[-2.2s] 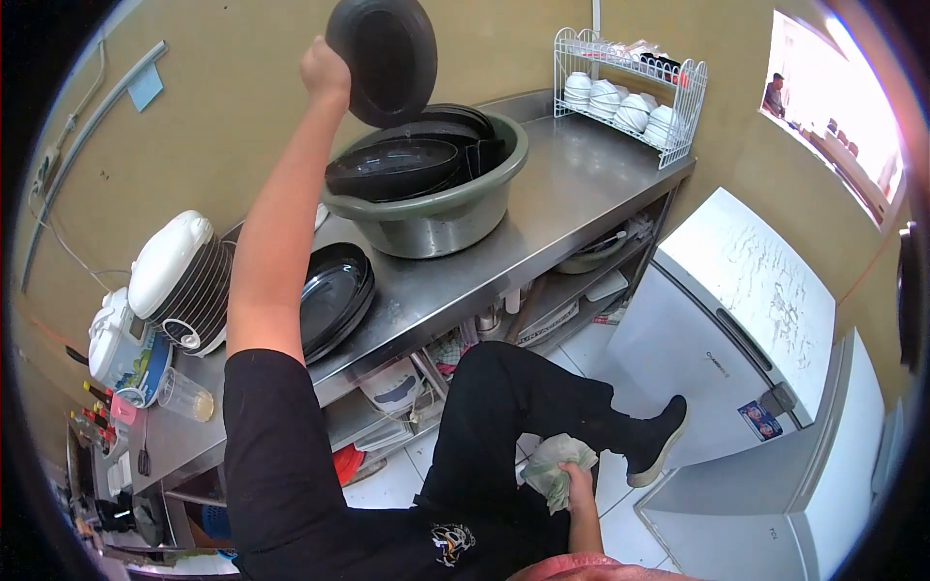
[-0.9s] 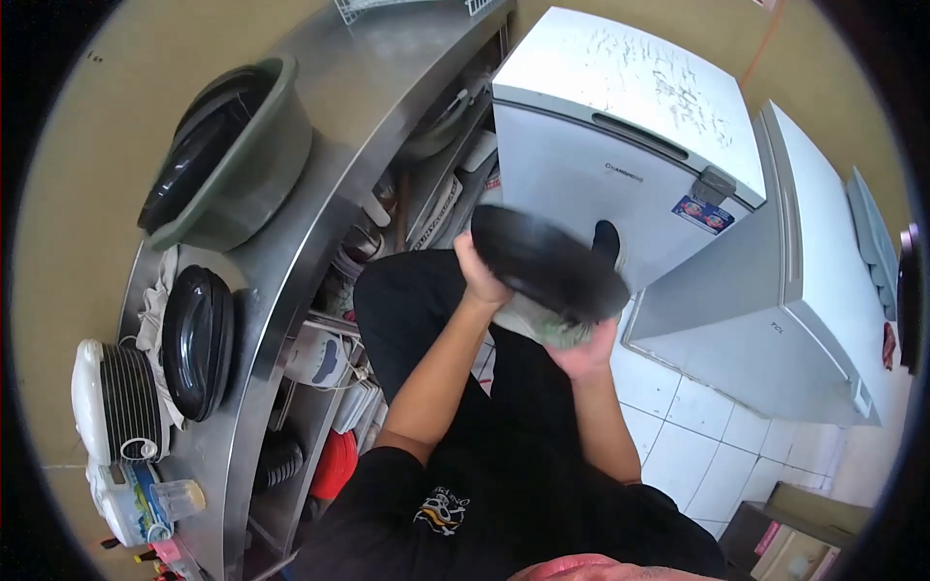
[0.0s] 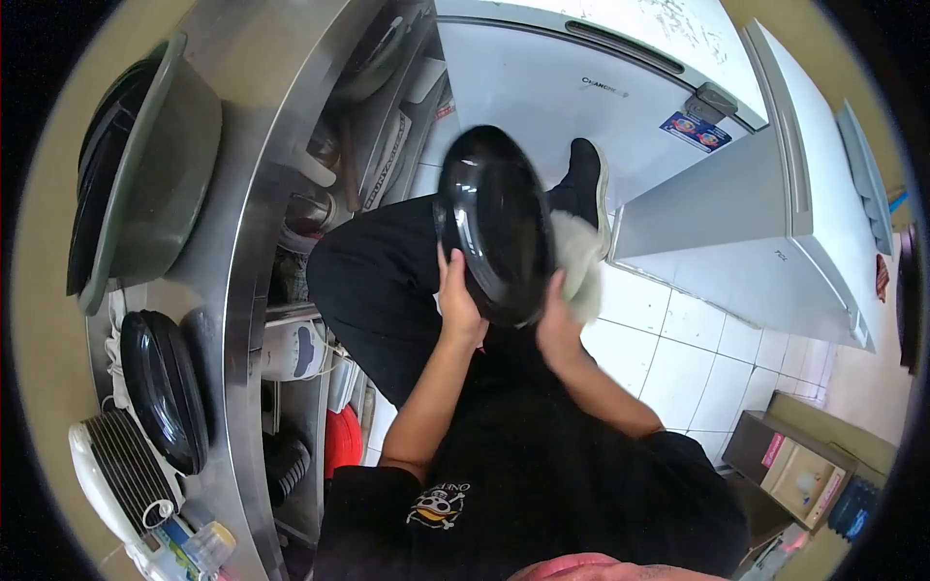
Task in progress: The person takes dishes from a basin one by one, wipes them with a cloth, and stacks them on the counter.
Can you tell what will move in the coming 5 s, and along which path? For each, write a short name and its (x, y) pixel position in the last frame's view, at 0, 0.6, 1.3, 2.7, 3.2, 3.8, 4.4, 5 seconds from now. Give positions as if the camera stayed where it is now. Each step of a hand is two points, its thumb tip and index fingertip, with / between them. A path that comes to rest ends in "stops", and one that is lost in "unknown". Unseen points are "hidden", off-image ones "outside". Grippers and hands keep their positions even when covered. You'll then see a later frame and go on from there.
black oval plate: (496, 225) (548, 246) (546, 272) (529, 274) (494, 312) (523, 260) (558, 269) (508, 256)
pale green cloth: (578, 261) (570, 214) (541, 294) (684, 266) (571, 276) (528, 326) (524, 330) (571, 321)
left hand: (452, 250)/(458, 227) (536, 273)/(508, 220) (525, 313)/(513, 256) (484, 277)/(492, 270) (516, 303)/(531, 304) (523, 305)/(543, 319) (556, 311)/(562, 323) (524, 285)/(539, 303)
right hand: (546, 275)/(568, 253) (544, 230)/(553, 206) (545, 307)/(548, 289) (672, 269)/(684, 244) (555, 273)/(544, 244) (527, 362)/(512, 356) (528, 365)/(517, 345) (579, 313)/(584, 295)

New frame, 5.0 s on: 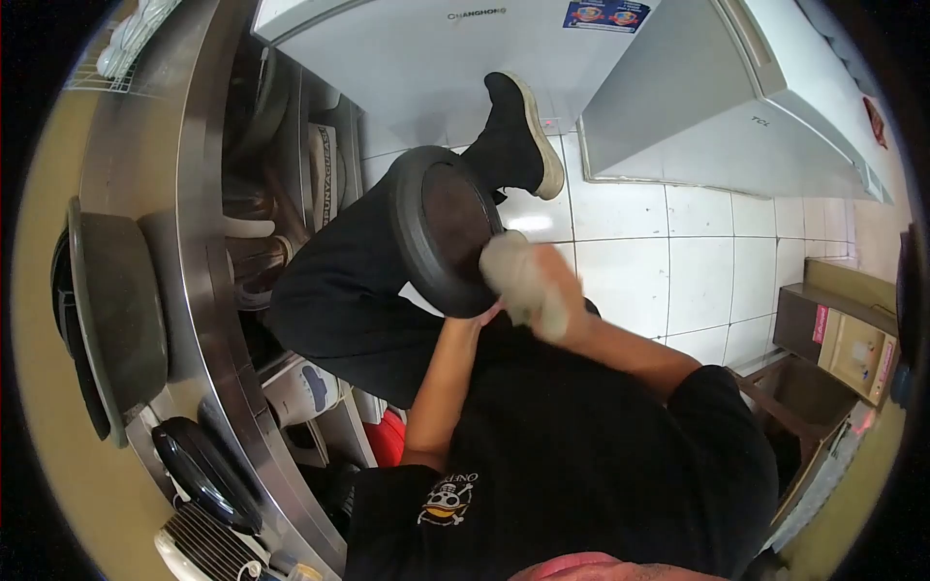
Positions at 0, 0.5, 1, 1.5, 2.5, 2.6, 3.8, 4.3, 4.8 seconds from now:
black oval plate: (448, 231) (505, 256) (464, 247) (473, 257) (505, 256) (501, 255) (524, 274) (523, 284) (491, 271)
pale green cloth: (523, 283) (580, 185) (597, 175) (509, 261) (579, 206) (576, 226) (596, 216) (587, 216) (628, 200)
left hand: (476, 253)/(499, 265) (482, 268)/(527, 293) (380, 278)/(407, 262) (404, 279)/(429, 262) (438, 282)/(458, 266) (435, 281)/(456, 266) (474, 310)/(467, 329) (507, 352)/(486, 327) (427, 297)/(432, 275)
right hand: (530, 270)/(528, 249) (562, 171)/(551, 159) (567, 176)/(579, 164) (511, 289)/(507, 268) (573, 226)/(575, 214) (568, 239)/(571, 230) (589, 230)/(585, 213) (571, 234)/(572, 215) (618, 212)/(623, 186)

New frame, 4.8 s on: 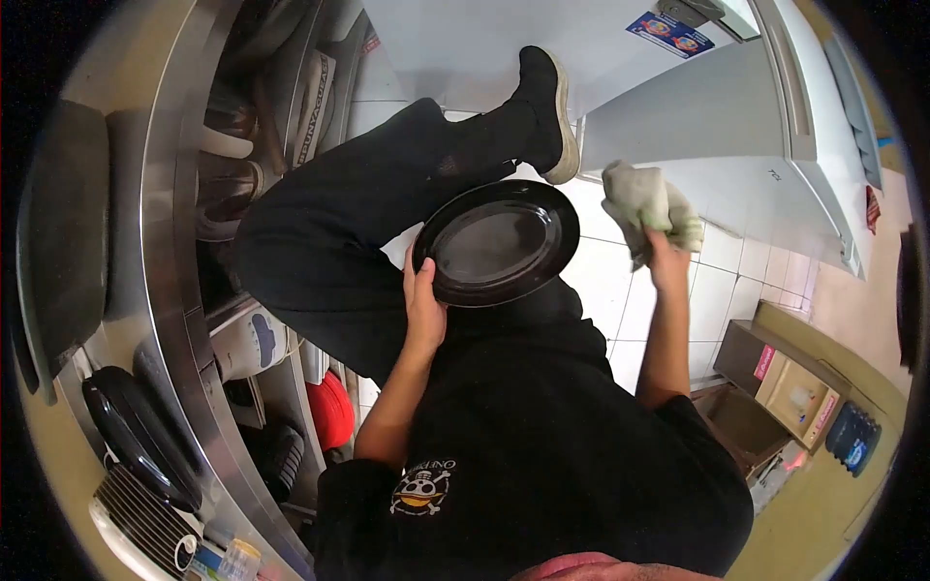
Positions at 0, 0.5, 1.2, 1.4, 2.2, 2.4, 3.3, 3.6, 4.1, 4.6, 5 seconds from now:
black oval plate: (496, 243) (498, 249) (510, 250) (514, 249) (515, 253) (493, 254) (546, 266) (516, 285) (514, 289) (514, 286) (513, 268)
pale green cloth: (650, 208) (516, 246) (497, 282) (504, 243) (491, 309) (559, 245) (459, 291) (572, 240) (548, 217) (557, 239) (602, 243)
left hand: (422, 258)/(427, 234) (454, 277)/(432, 239) (450, 279)/(442, 232) (461, 279)/(446, 229) (454, 306)/(447, 247) (437, 292)/(428, 240) (470, 284)/(455, 276) (464, 284)/(461, 274) (420, 260)/(454, 264) (437, 275)/(441, 298) (433, 253)/(456, 249)
right hand: (639, 217)/(645, 193) (508, 277)/(510, 218) (506, 286)/(491, 264) (510, 273)/(485, 249) (488, 304)/(476, 286) (555, 248)/(544, 217) (488, 330)/(454, 299) (569, 244)/(564, 230) (552, 233)/(546, 198) (564, 241)/(560, 224) (611, 249)/(603, 233)

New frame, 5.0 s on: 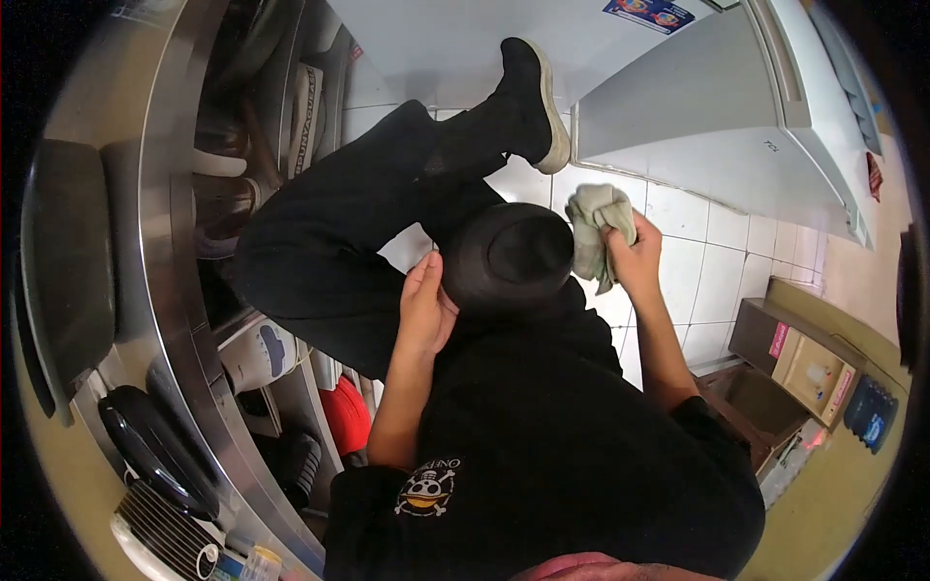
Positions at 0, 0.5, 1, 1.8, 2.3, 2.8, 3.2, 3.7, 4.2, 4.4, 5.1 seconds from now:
black oval plate: (507, 261) (508, 271) (500, 256) (515, 260) (500, 258) (511, 253) (509, 256) (530, 263) (545, 283) (543, 289) (513, 264)
pale green cloth: (597, 229) (527, 201) (594, 221) (488, 251) (538, 226) (517, 277) (565, 245) (662, 208) (618, 225) (614, 227) (526, 239)
left hand: (426, 252)/(449, 247) (440, 277)/(454, 289) (419, 253)/(444, 248) (425, 264)/(442, 269) (428, 262)/(440, 278) (431, 263)/(442, 279) (433, 262)/(443, 276) (446, 273)/(458, 276) (475, 304)/(466, 311) (491, 344)/(468, 323) (467, 285)/(457, 242)
right hand: (607, 235)/(598, 218) (542, 216)/(539, 193) (592, 244)/(594, 207) (510, 278)/(500, 244) (540, 249)/(536, 214) (538, 297)/(525, 263) (562, 276)/(561, 244) (663, 211)/(659, 189) (614, 239)/(617, 221) (620, 219)/(611, 213) (529, 247)/(526, 224)

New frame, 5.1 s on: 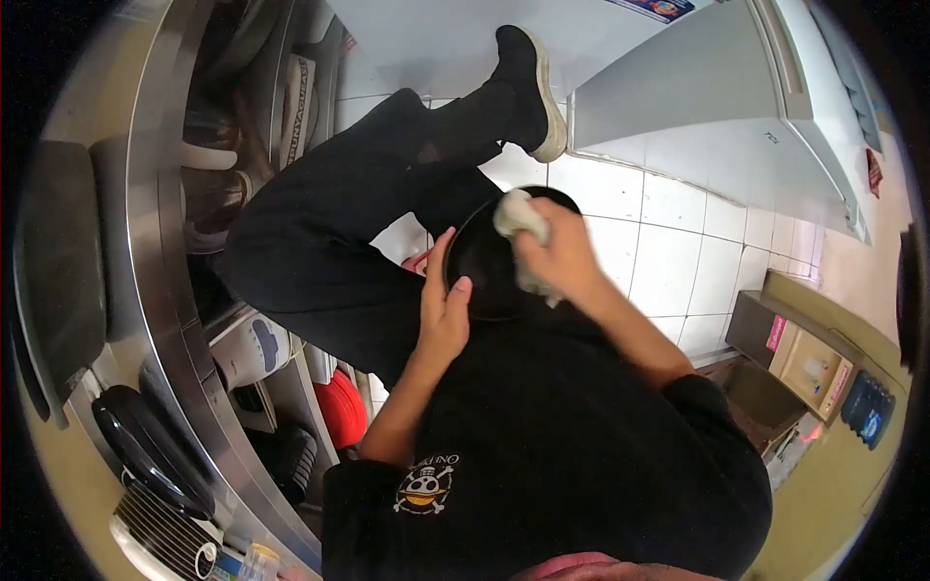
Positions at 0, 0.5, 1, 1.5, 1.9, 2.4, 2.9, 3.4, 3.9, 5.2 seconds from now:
black oval plate: (509, 254) (499, 252) (192, 417) (145, 470) (145, 457) stops
pale green cloth: (522, 228) (533, 223) (531, 186) (468, 217) (465, 220) (466, 167) (486, 194) (478, 250) (421, 213) (464, 223)
left hand: (461, 276)/(451, 232) (449, 271)/(440, 231) (191, 519)/(178, 495) (184, 524)/(193, 514) (214, 483)/(191, 466) (385, 198)/(403, 174) (418, 223)/(404, 170) (399, 228)/(482, 252) (359, 222)/(372, 216) (434, 254)/(432, 210)
right hand: (525, 237)/(522, 213) (556, 256)/(542, 223) (561, 149)/(482, 161) (465, 184)/(435, 194) (469, 206)/(438, 186) (475, 144)/(459, 111) (536, 160)/(516, 124) (543, 179)/(489, 184) (474, 190)/(461, 168) (563, 199)/(505, 141)

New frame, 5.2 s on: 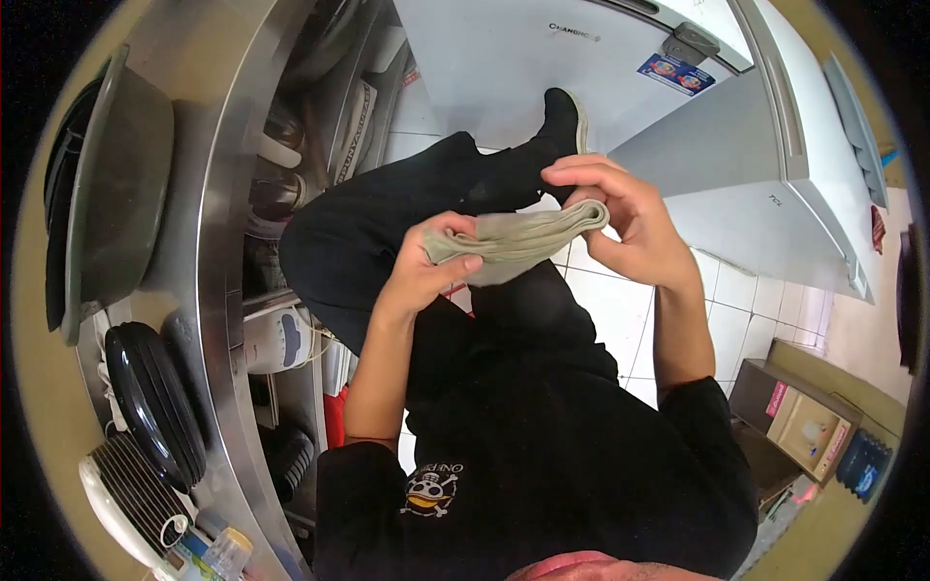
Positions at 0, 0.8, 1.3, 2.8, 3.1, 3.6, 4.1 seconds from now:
pale green cloth: (513, 241) (513, 264) (518, 260) (486, 266) stops
left hand: (483, 264)/(486, 230) (483, 272)/(471, 239) (518, 307)/(485, 244) (50, 269)/(51, 266) unknown
right hand: (590, 231)/(554, 179) (556, 255)/(542, 240) (541, 265)/(539, 254) (492, 269)/(465, 263) (495, 270)/(465, 264) (492, 267)/(465, 263) (491, 243)/(463, 258)

